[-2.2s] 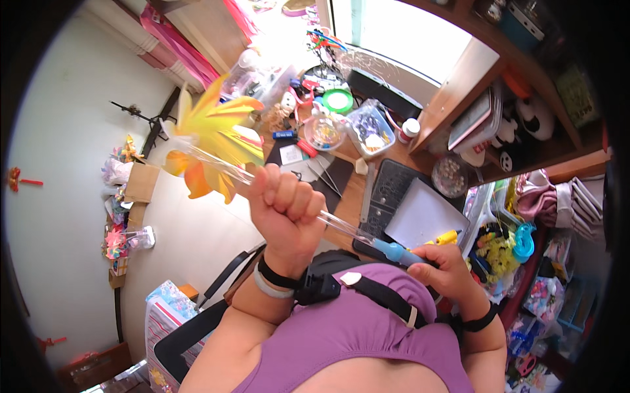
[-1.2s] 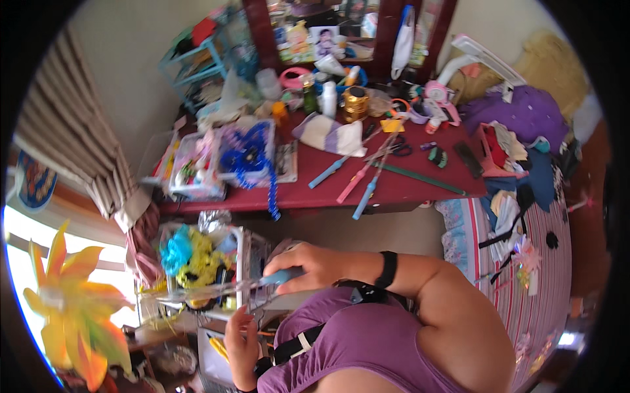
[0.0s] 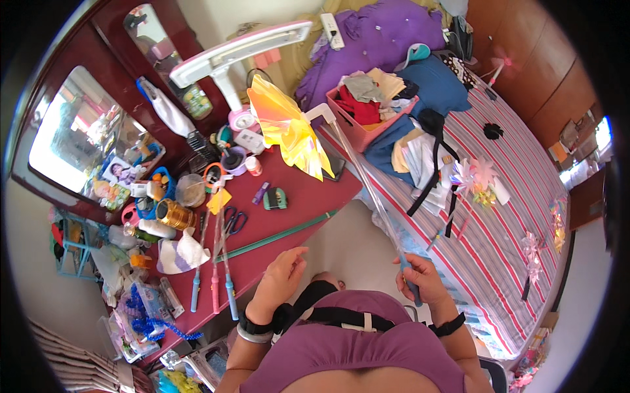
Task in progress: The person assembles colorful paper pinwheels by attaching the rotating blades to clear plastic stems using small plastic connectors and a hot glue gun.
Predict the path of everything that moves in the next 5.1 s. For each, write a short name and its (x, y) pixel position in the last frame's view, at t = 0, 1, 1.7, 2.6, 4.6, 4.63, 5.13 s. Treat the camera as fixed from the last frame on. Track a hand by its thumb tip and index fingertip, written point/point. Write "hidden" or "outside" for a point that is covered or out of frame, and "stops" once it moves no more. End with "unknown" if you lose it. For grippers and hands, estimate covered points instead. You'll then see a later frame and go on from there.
yellow pinwheel with blue handle: (288, 128) (452, 106) (496, 128) (566, 188) (554, 226) stops
left hand: (304, 264)/(304, 249) (480, 181)/(482, 179) (515, 194)/(514, 193) (500, 215)/(496, 208) (476, 221)/(472, 220) (474, 220)/(469, 219) (449, 226)/(445, 222)
right hand: (407, 271)/(397, 265) (484, 214)/(494, 196) (536, 238)/(533, 237) (549, 258)/(545, 262) (508, 256)/(503, 257) (508, 252)/(503, 253) (506, 265)/(503, 267)

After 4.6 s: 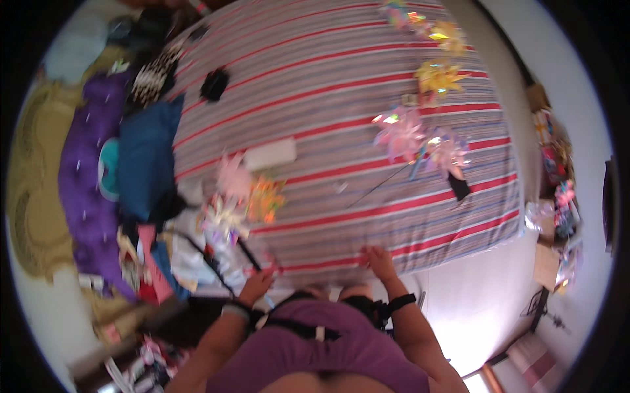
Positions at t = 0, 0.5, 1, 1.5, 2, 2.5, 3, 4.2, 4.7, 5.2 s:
pale pink pinwheel with pink handle: (234, 177) (234, 177) (242, 189) (145, 164) (102, 303) (93, 303) (94, 292) (116, 326) (112, 324) (105, 282)
left hand: (278, 275)/(279, 269) (280, 274)/(276, 270) (293, 267)/(288, 260) (267, 330)/(269, 313) outside outside (150, 392)/(151, 387) (161, 351)/(155, 360) (157, 357)/(157, 367) (187, 379)/(181, 384)
right hand: (370, 253)/(366, 253) (350, 317)/(355, 312) (337, 320)/(337, 309) (308, 338)/(305, 323) outside outside outside (264, 384)/(257, 367) (265, 386)/(265, 368) (276, 389)/(278, 391)

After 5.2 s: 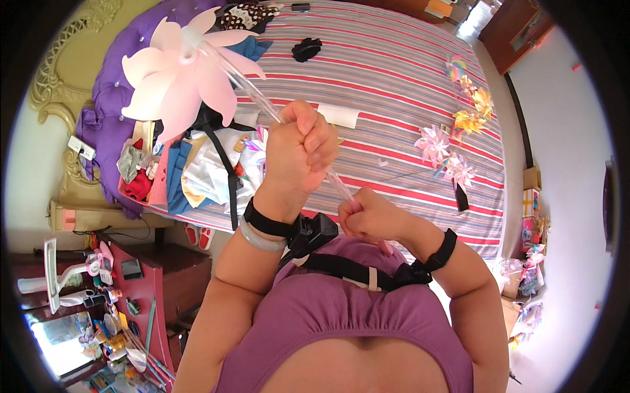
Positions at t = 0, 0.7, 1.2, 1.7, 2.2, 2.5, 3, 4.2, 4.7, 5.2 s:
pale pink pinwheel with pink handle: (187, 71) (164, 100) (140, 111) (158, 79) (292, 39) (281, 8) (257, 11) (229, 49) (237, 49) (249, 42)
left hand: (318, 124)/(302, 128) (300, 114)/(291, 113) (282, 101)/(268, 111) (304, 93)/(291, 98) (341, 91)/(346, 86) (340, 95)/(335, 89) (340, 97)/(338, 91) (360, 103)/(359, 103) (362, 107)/(359, 108) (361, 105)/(360, 100)
right hand: (353, 230)/(350, 239) (353, 209)/(349, 194) (382, 213)/(373, 220) (368, 207)/(373, 211) (408, 192)/(382, 194) (405, 204)/(390, 214) (406, 201)/(395, 212) (407, 190)/(412, 180) stops

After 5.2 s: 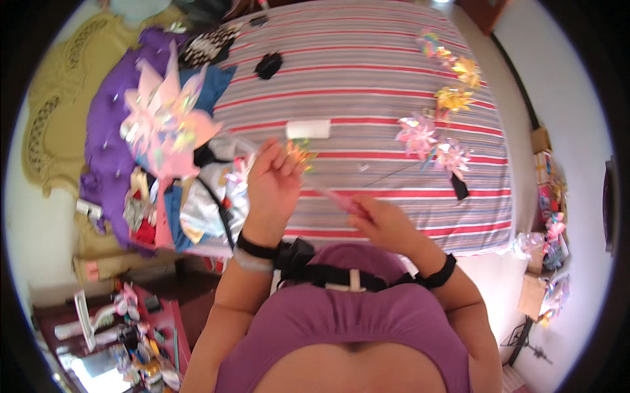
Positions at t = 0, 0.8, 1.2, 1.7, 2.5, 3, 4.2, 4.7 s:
pale pink pinwheel with pink handle: (167, 120) (485, 95) (478, 95) (476, 102) stops
white iridescent pinwheel with blue handle: (239, 177) (239, 177) (239, 177) (239, 177) (239, 177) (247, 170) (140, 167) (126, 165)
left hand: (275, 147)/(273, 141) (236, 260)/(241, 261) (253, 253)/(254, 250) (287, 254)/(290, 249) (258, 266)/(260, 261) (266, 221)/(266, 221) (180, 161)/(184, 148) (165, 155)/(167, 138)
right hand: (355, 216)/(359, 205) (461, 148)/(455, 154) (458, 132)/(452, 138) (418, 190)/(416, 191) (541, 236)/(523, 237) (299, 205)/(292, 199) (247, 215)/(259, 211) (229, 208)/(229, 198)

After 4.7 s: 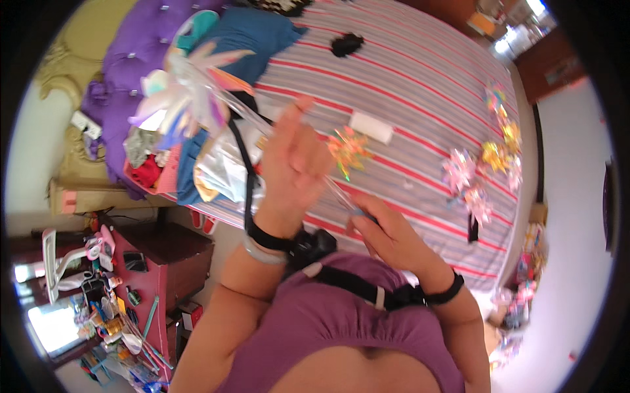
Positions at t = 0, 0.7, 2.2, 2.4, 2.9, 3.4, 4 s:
white iridescent pinwheel with blue handle: (187, 93) (129, 330) outside outside outside stops
left hand: (291, 117)/(311, 96) (204, 344)/(214, 334) outside outside outside stops
right hand: (357, 227)/(351, 211) (289, 329)/(287, 328) outside outside outside outside outside

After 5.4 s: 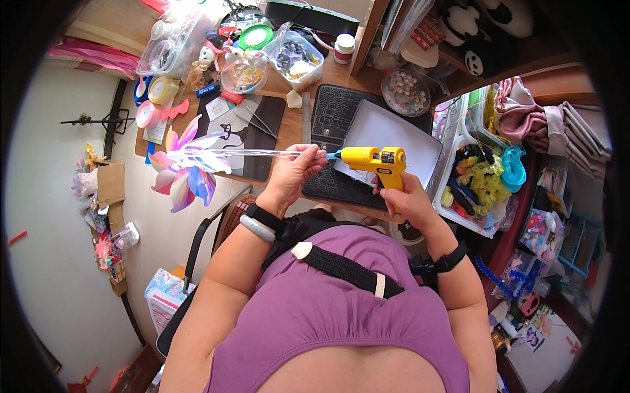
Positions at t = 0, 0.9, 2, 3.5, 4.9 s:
white iridescent pinwheel with blue handle: (189, 163) (193, 160) (195, 151) (324, 225) outside
yellow hot glue gun: (379, 162) (406, 165) (419, 171) stops
left hand: (311, 147)/(316, 148) (312, 145)/(317, 148) (312, 142)/(317, 146) (401, 225)/(412, 226) (429, 388)/(409, 382)
right hand: (384, 192)/(377, 184) (412, 192)/(408, 181) (363, 163)/(360, 143) (442, 289)/(450, 275) (445, 358)/(459, 348)

